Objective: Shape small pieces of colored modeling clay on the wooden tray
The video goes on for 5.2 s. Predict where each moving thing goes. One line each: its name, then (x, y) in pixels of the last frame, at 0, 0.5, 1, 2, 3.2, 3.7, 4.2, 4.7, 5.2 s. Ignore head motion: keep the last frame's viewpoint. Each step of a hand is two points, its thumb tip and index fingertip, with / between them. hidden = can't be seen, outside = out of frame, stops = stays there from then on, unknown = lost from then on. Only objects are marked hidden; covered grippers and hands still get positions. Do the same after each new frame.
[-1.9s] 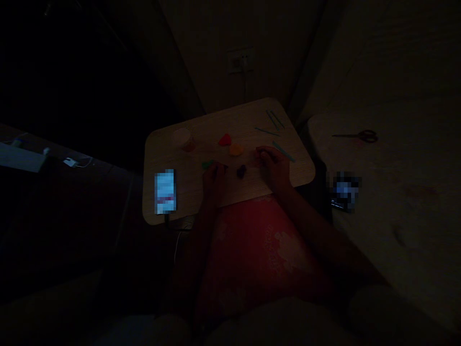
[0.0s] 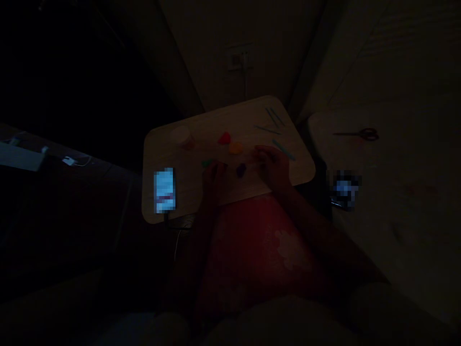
left hand: (224, 161)/(224, 171) (223, 161)/(225, 171) (224, 161)/(224, 172) (222, 162)/(224, 171) (223, 162)/(225, 167) (225, 170)/(232, 169) (241, 173)/(238, 168) stops
right hand: (258, 151)/(255, 149) (254, 155)/(262, 157) (261, 148)/(258, 153) (263, 147)/(256, 153) (259, 151)/(255, 147) (253, 155)/(257, 155) (252, 157)/(252, 155) (249, 159)/(245, 160) (246, 169)/(242, 168)

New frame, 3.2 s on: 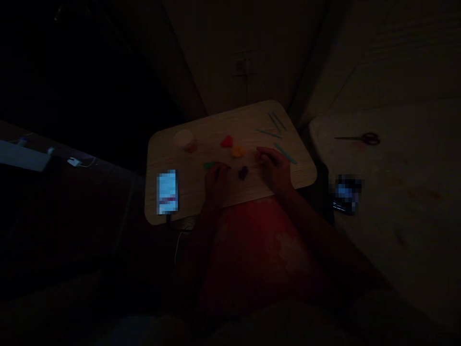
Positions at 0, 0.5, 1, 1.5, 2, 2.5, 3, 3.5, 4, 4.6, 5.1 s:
left hand: (226, 164)/(227, 170) (228, 173)/(234, 172) (243, 176)/(240, 171) (244, 178)/(241, 170) (242, 176)/(241, 170) (242, 176)/(241, 171) (243, 174)/(240, 171) (238, 171)/(238, 166) (237, 170)/(236, 167) (234, 169)/(234, 170) (228, 169)/(225, 168)
right hand: (261, 154)/(258, 150) (255, 158)/(259, 158) (254, 160)/(254, 158) (251, 162)/(247, 163) (248, 171)/(244, 170) (247, 170)/(244, 170) (248, 167)/(240, 166) (248, 170)/(244, 161) (245, 169)/(242, 163) (245, 169)/(242, 165) (247, 165)/(244, 165)

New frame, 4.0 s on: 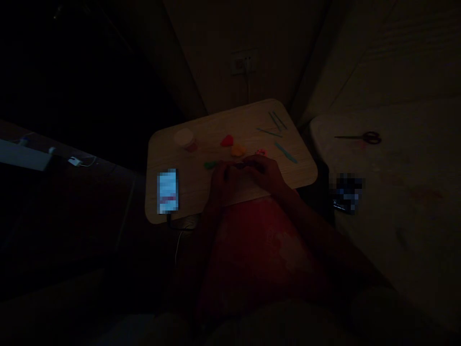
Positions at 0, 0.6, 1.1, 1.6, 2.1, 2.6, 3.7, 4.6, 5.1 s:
left hand: (238, 169)/(236, 166) (234, 168)/(234, 170) (228, 168)/(225, 167) (238, 169)/(233, 160) (241, 175)/(241, 162) (244, 175)/(244, 182) (236, 171)/(231, 182) (234, 169)/(233, 176) (228, 166)/(231, 167)
right hand: (245, 168)/(243, 163) (246, 168)/(242, 164) (248, 164)/(244, 164) (246, 168)/(243, 158) (242, 177)/(235, 170) (240, 180)/(239, 178) (250, 165)/(246, 169) (260, 161)/(261, 177) (257, 159)/(252, 158)

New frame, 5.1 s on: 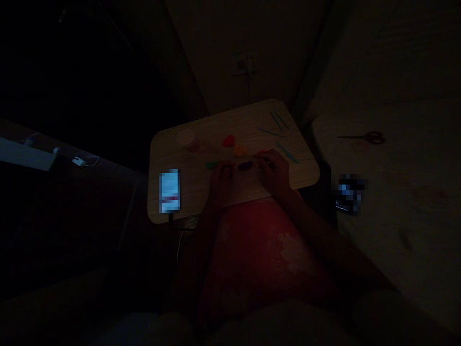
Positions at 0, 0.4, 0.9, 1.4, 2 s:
left hand: (229, 166)/(233, 167) (233, 167)/(233, 168) (237, 168)/(233, 167) (234, 167)/(233, 167) (239, 174)/(240, 168)
right hand: (258, 159)/(253, 159) (257, 160)/(253, 160) (257, 160)/(257, 168) (262, 156)/(255, 152) (248, 171)/(249, 167)

